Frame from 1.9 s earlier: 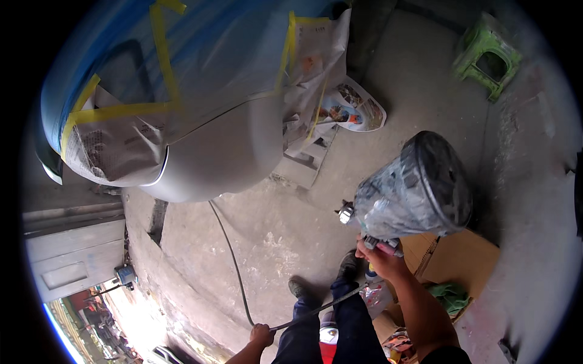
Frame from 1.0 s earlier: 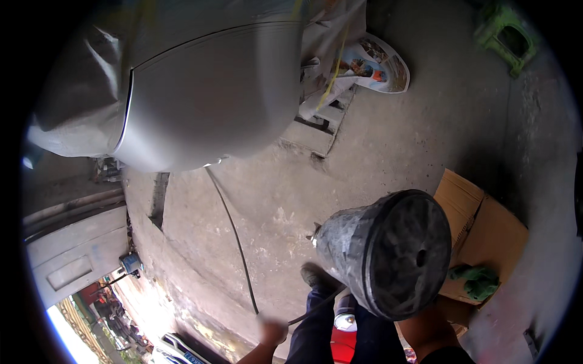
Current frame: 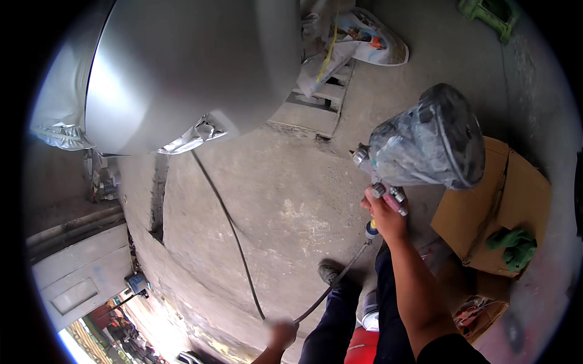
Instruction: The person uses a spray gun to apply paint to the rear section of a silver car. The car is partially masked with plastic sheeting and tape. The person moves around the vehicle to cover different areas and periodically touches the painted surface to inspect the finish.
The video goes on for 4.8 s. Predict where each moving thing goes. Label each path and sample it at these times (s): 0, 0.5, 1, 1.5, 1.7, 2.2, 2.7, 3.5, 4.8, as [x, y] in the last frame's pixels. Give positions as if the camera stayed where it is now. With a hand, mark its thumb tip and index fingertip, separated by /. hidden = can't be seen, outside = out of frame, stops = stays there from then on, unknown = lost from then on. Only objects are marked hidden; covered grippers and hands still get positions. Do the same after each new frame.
paint spray gun with cup: [412, 153] [357, 189] [404, 129] [358, 139] [431, 127] [419, 71] [354, 52] [485, 10] [407, 279]
dark air hose: [253, 291] [253, 293] [267, 283] [257, 283] [264, 278] [276, 268] [316, 253] [302, 266] [206, 288]
left hand: [300, 325]/[290, 328] [296, 325]/[286, 327] [306, 310]/[297, 316] [292, 314]/[283, 319] [302, 304]/[293, 310] [323, 284]/[311, 289] [371, 268]/[358, 274] [358, 283]/[342, 290] [247, 315]/[238, 316]
right hand: [364, 198]/[367, 190] [335, 228]/[337, 214] [366, 163]/[371, 161] [338, 178]/[340, 175] [390, 149]/[390, 152] [413, 117]/[408, 117] [381, 85]/[379, 87] [470, 26]/[458, 25] [351, 295]/[360, 289]

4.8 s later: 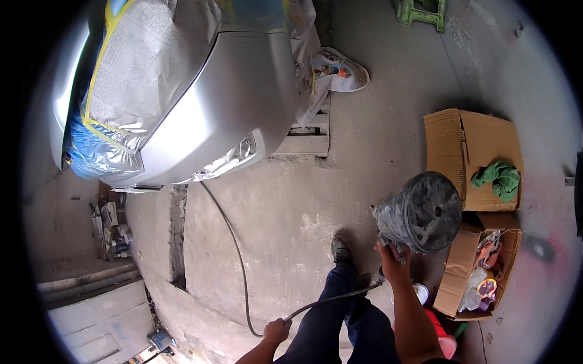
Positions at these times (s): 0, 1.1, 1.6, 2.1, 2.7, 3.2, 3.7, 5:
paint spray gun with cup: [414, 217] [306, 251] [288, 215] [316, 240] [310, 252] [267, 215] [325, 208] [330, 231]
dark air hose: [247, 305] [205, 285] [206, 248] [201, 242] [218, 256] [206, 266] [206, 254] [201, 242]
left hand: [292, 322]/[282, 327] [217, 301]/[213, 303] [210, 270]/[206, 270] [207, 258]/[203, 259] [209, 261]/[206, 259] [196, 268]/[191, 268] [200, 266]/[196, 268] [218, 268]/[214, 266]
right hand: [379, 245]/[384, 239] [274, 240]/[279, 231] [256, 231]/[257, 227] [280, 239]/[289, 234] [283, 249]/[287, 248] [252, 237]/[253, 239] [296, 214]/[294, 215] [293, 245]/[297, 245]

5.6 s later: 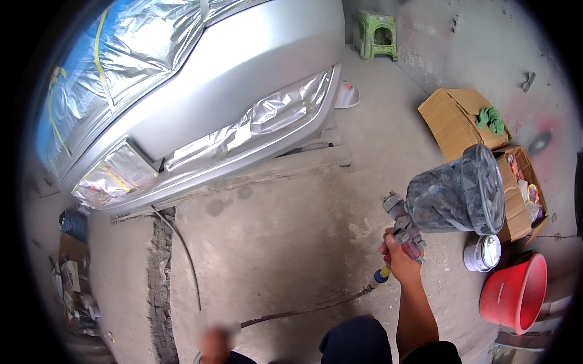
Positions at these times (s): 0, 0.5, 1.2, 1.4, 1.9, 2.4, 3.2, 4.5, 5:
paint spray gun with cup: [442, 200] [375, 196] [370, 208] [281, 196] [215, 254] [240, 234] [258, 255] [218, 253] [143, 266]
dark air hose: [198, 296] [190, 322] [172, 362] outside outside outside outside outside outside
left hand: [228, 333]/[224, 334] [213, 339]/[209, 341] [215, 350]/[209, 345] [217, 354]/[210, 352] outside outside outside outside outside
right hand: [389, 236]/[389, 232] [335, 242]/[334, 241] [329, 257]/[341, 241] [283, 250]/[292, 230] [252, 262]/[238, 245] [271, 258]/[258, 241] [286, 289]/[274, 265] [226, 295]/[226, 287] [157, 276]/[148, 263]

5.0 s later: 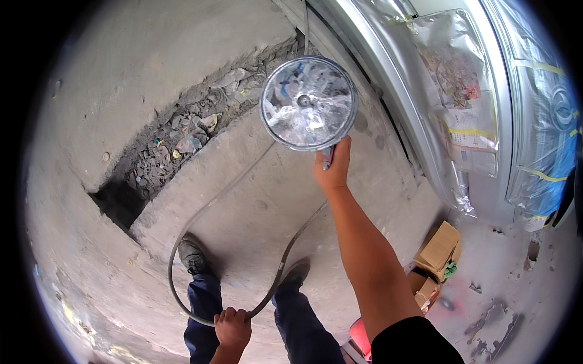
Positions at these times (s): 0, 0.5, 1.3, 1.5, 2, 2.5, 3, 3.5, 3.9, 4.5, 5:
paint spray gun with cup: [310, 107] [386, 175] [361, 151] [398, 192] [271, 28] [424, 262] [465, 330] outside outside outside outside
dark air hose: [177, 244] [178, 233] [179, 228] [175, 229] [169, 248] [153, 241] [103, 243] [129, 319] [123, 350] hidden hidden
left hand: [248, 318]/[245, 317] [245, 312]/[241, 313] [237, 304]/[235, 303] [233, 308]/[230, 309] [211, 322]/[209, 322] [176, 334]/[169, 332] [122, 332]/[108, 321] outside/[156, 362] outside outside outside
right hand: [323, 147]/[335, 128] [364, 209]/[380, 203] [341, 178]/[358, 167] [363, 216]/[380, 210] [257, 80]/[278, 57] [374, 289]/[387, 279] outside/[413, 354] outside outside outside outside

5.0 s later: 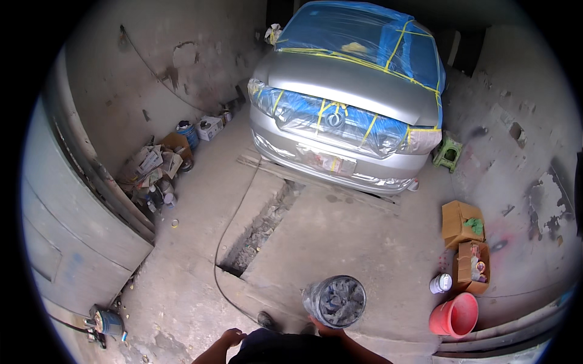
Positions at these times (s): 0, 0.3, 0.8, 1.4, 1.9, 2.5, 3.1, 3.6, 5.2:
paint spray gun with cup: [334, 302] [330, 307] [319, 303] [325, 310] [325, 308] [314, 296] [251, 278] [207, 224] [175, 194]
dark air hose: [217, 255] [221, 251] [234, 244] [237, 248] [229, 254] [208, 268] [177, 256] [157, 228] [151, 183]
left hand: [248, 337]/[241, 334] [245, 344]/[241, 343] [236, 344]/[236, 342] [242, 346]/[245, 344] [240, 352]/[243, 351] [237, 351]/[237, 352] [202, 336]/[205, 338] [192, 321]/[194, 324] [152, 262]/[153, 262]
right hand: [311, 321]/[310, 315] [315, 325]/[312, 316] [314, 329]/[311, 314] [314, 332]/[315, 316] [316, 329]/[315, 318] [299, 317]/[298, 314] [244, 287]/[246, 281] [200, 239]/[201, 237] [170, 203]/[174, 197]

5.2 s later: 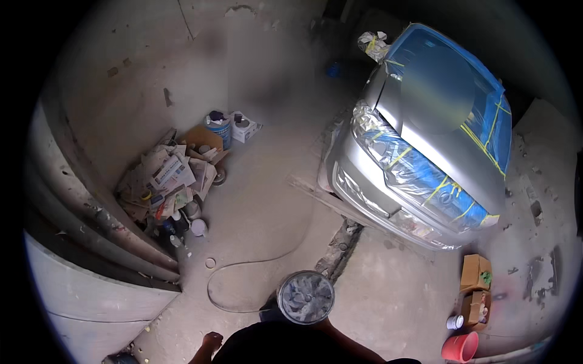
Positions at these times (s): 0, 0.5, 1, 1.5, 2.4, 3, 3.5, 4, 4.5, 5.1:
paint spray gun with cup: [305, 298] [311, 263] [316, 247] [280, 193] [341, 203] [337, 195] [303, 192] [273, 206] [278, 202] [281, 195]
dark air hose: [239, 263] [284, 239] [311, 207] [307, 158] [336, 174] [338, 169] [335, 173] [326, 187] [320, 179] [316, 164]
left hand: [220, 341]/[219, 339] [210, 297]/[207, 297] [220, 257]/[222, 256] [202, 216]/[201, 217] [267, 162]/[264, 162] [277, 161]/[276, 161] [286, 156]/[286, 156] [285, 156]/[282, 156] [276, 150]/[274, 151] [285, 156]/[286, 158]
right hand: [302, 314]/[303, 302] [305, 282]/[308, 271] [302, 259]/[309, 252] [278, 197]/[287, 192] [317, 195]/[319, 196] [318, 185]/[320, 185] [290, 178]/[293, 179] [270, 186]/[272, 190] [275, 182]/[276, 184] [288, 177]/[287, 179]

